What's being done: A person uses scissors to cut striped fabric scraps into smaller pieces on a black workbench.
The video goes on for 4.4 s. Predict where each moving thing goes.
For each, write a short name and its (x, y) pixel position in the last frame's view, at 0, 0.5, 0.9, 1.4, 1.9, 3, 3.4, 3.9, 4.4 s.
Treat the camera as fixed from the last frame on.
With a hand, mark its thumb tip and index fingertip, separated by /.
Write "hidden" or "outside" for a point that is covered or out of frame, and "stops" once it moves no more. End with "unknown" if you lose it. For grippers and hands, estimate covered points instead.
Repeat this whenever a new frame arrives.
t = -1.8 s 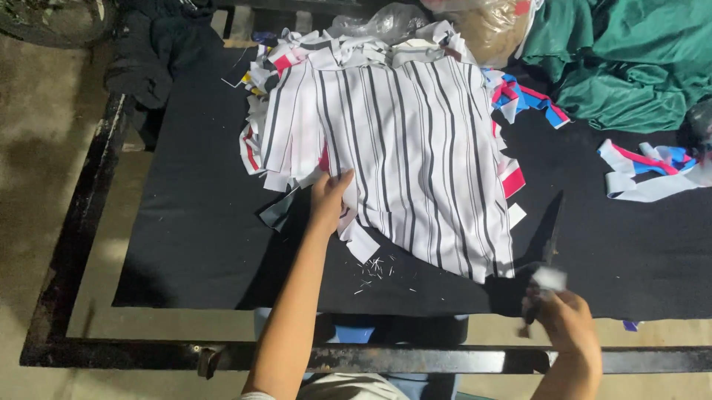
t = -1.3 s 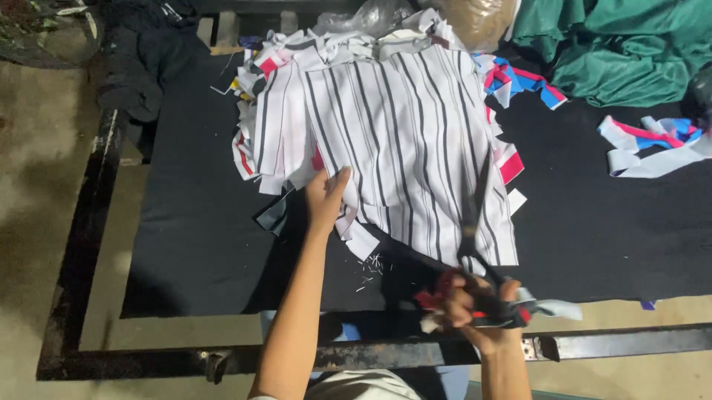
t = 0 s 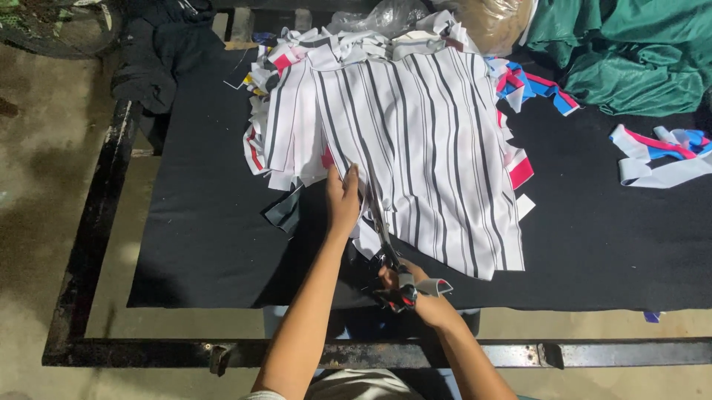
large scissors with cloth-wrapped handles: (385, 240) (385, 234) (383, 230) (384, 230) (382, 229) (384, 231) (384, 231) (393, 241) (560, 240)
right hand: (386, 278)/(387, 263) (379, 263)/(381, 266) (379, 252)/(379, 249) (378, 255)/(382, 265) (378, 253)/(385, 267) (375, 253)/(388, 269) (375, 258)/(383, 270) (396, 277)/(400, 285) (537, 270)/(557, 279)

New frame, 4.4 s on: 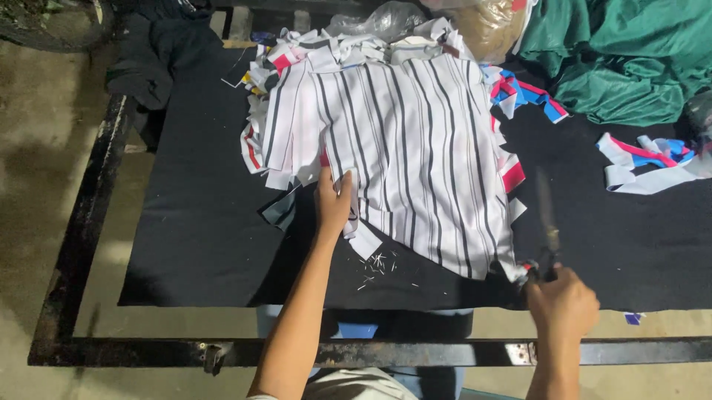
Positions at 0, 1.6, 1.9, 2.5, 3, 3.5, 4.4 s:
white fabric piece with black stripes: (417, 162) (448, 156) (508, 56) (431, 181) stops
left hand: (347, 173)/(341, 164) (384, 106)/(357, 83) unknown
right hand: (527, 271)/(546, 281) (550, 145)/(537, 139) (660, 86)/(661, 104) (530, 243)/(536, 233) (532, 268)/(550, 270) (546, 263)/(546, 272) (566, 260)/(560, 271)

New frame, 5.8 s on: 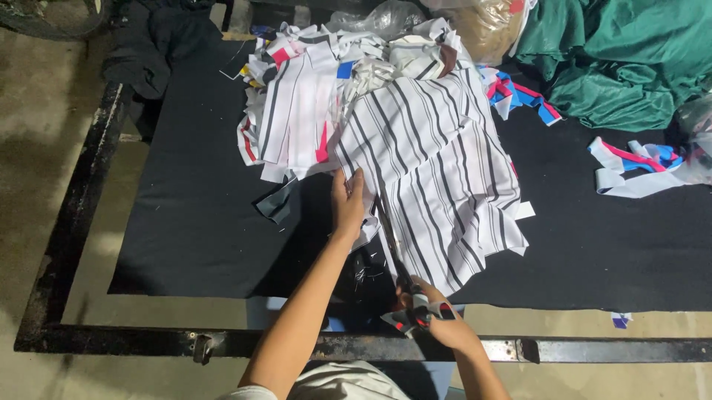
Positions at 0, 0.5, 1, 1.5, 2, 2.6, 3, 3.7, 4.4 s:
large scissors with cloth-wrapped handles: (398, 263) (394, 243) (396, 242) (395, 243) (395, 243) (396, 243) (398, 244) (406, 256) (561, 247)
left hand: (357, 172)/(343, 164) (360, 174)/(341, 168) (359, 173)/(344, 169) (360, 172)/(342, 169) (357, 172)/(340, 169) (356, 171)/(339, 167) (356, 172)/(338, 169) (353, 174)/(336, 169) (364, 178)/(364, 175)
right hand: (404, 299)/(400, 288) (399, 279)/(389, 275) (389, 269)/(390, 278) (394, 268)/(394, 282) (398, 269)/(400, 280) (400, 269)/(405, 281) (400, 268)/(404, 281) (434, 287)/(407, 300) (542, 272)/(555, 286)

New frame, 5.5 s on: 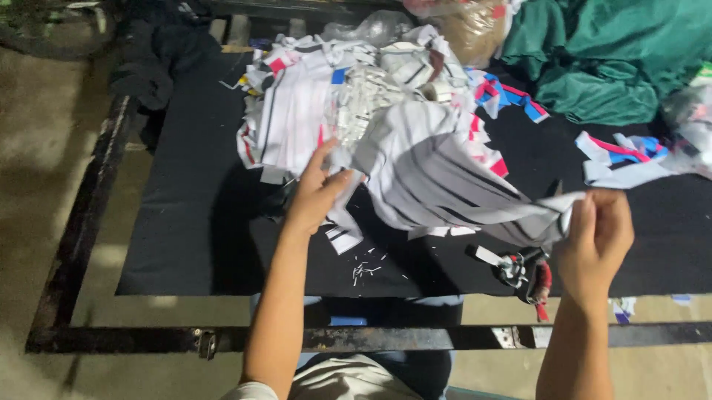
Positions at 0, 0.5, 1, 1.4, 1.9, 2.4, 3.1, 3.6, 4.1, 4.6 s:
large scissors with cloth-wrapped handles: (540, 264) (540, 264) (540, 264) (540, 264) (541, 240) (549, 226) (542, 193) (629, 137) (441, 221) (399, 244)
white fabric piece with black stripes: (445, 180) (479, 89) (439, 169) (435, 191) (430, 192) (450, 201) (439, 191) (440, 193) (438, 188) (436, 186)
left hand: (349, 173)/(338, 141) (372, 53)/(364, 20) (368, 166)/(361, 137) (351, 176)/(335, 170) (358, 172)/(347, 191) (355, 164)/(348, 164) (370, 181)/(369, 180) (369, 173)/(361, 178) (358, 163)/(354, 163) (359, 162)/(353, 180)
right hand: (582, 201)/(576, 205) (633, 33)/(617, 53) (534, 220)/(525, 227) (525, 251)/(531, 257) (521, 271)/(536, 285) (558, 278)/(553, 293) (541, 230)/(558, 228) (597, 184)/(658, 182) (469, 250)/(455, 256) (430, 291)/(429, 295)

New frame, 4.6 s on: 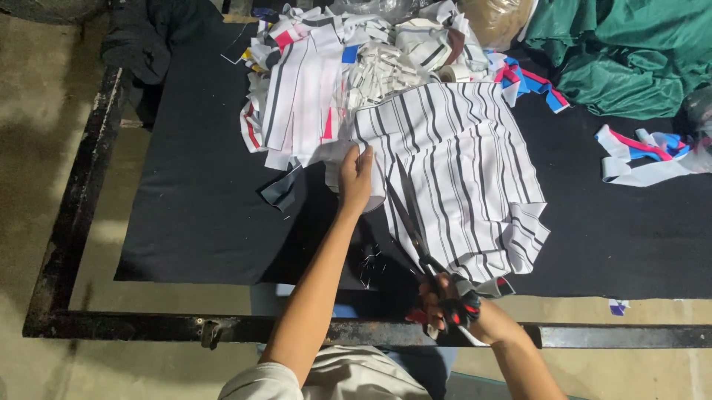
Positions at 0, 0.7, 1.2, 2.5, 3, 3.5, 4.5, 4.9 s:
large scissors with cloth-wrapped handles: (423, 252) (401, 219) (408, 210) (406, 215) (409, 213) (409, 214) (403, 208) (403, 203)
left hand: (369, 149)/(362, 168) (367, 158)/(366, 153) (367, 158)/(368, 155) (366, 158)/(366, 153) (366, 159)/(366, 155) (367, 160)/(366, 156) (363, 151)/(364, 142) (367, 152)/(370, 143)
right hand: (439, 288)/(437, 290) (391, 241)/(386, 250) (393, 241)/(387, 252) (394, 243)/(399, 261) (393, 244)/(399, 264) (397, 244)/(404, 264) (391, 247)/(393, 264) (391, 241)/(390, 259)

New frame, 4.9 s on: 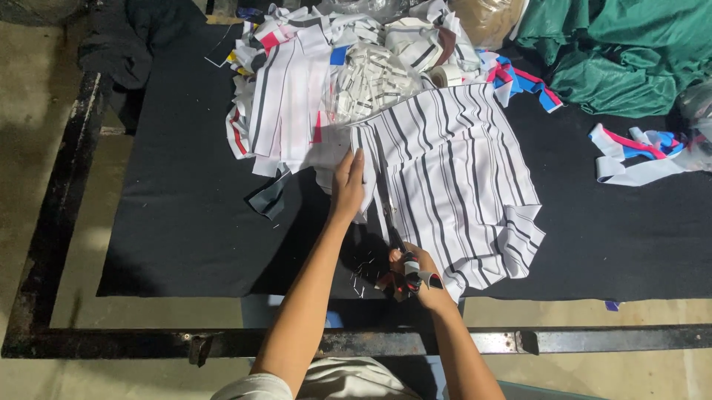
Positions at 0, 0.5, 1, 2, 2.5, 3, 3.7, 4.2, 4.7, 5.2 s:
large scissors with cloth-wrapped handles: (393, 229) (391, 227) (387, 226) (386, 222) (386, 221) (386, 222) (386, 227) (382, 221) stops
left hand: (359, 157)/(361, 146) (359, 156)/(359, 144) (353, 159)/(352, 148) (350, 154)/(350, 139) (348, 154)/(347, 140) (340, 156)/(342, 143) (347, 149)/(350, 155) (345, 145)/(343, 145) (342, 146)/(337, 141) (349, 142)/(334, 147)
right hand: (384, 251)/(385, 269) (380, 254)/(380, 269) (381, 250)/(375, 264) (371, 246)/(380, 257) (385, 239)/(387, 251) (379, 247)/(383, 261) (378, 252)/(379, 263) (383, 248)/(382, 258) (375, 253)/(377, 259) (376, 247)/(378, 261)

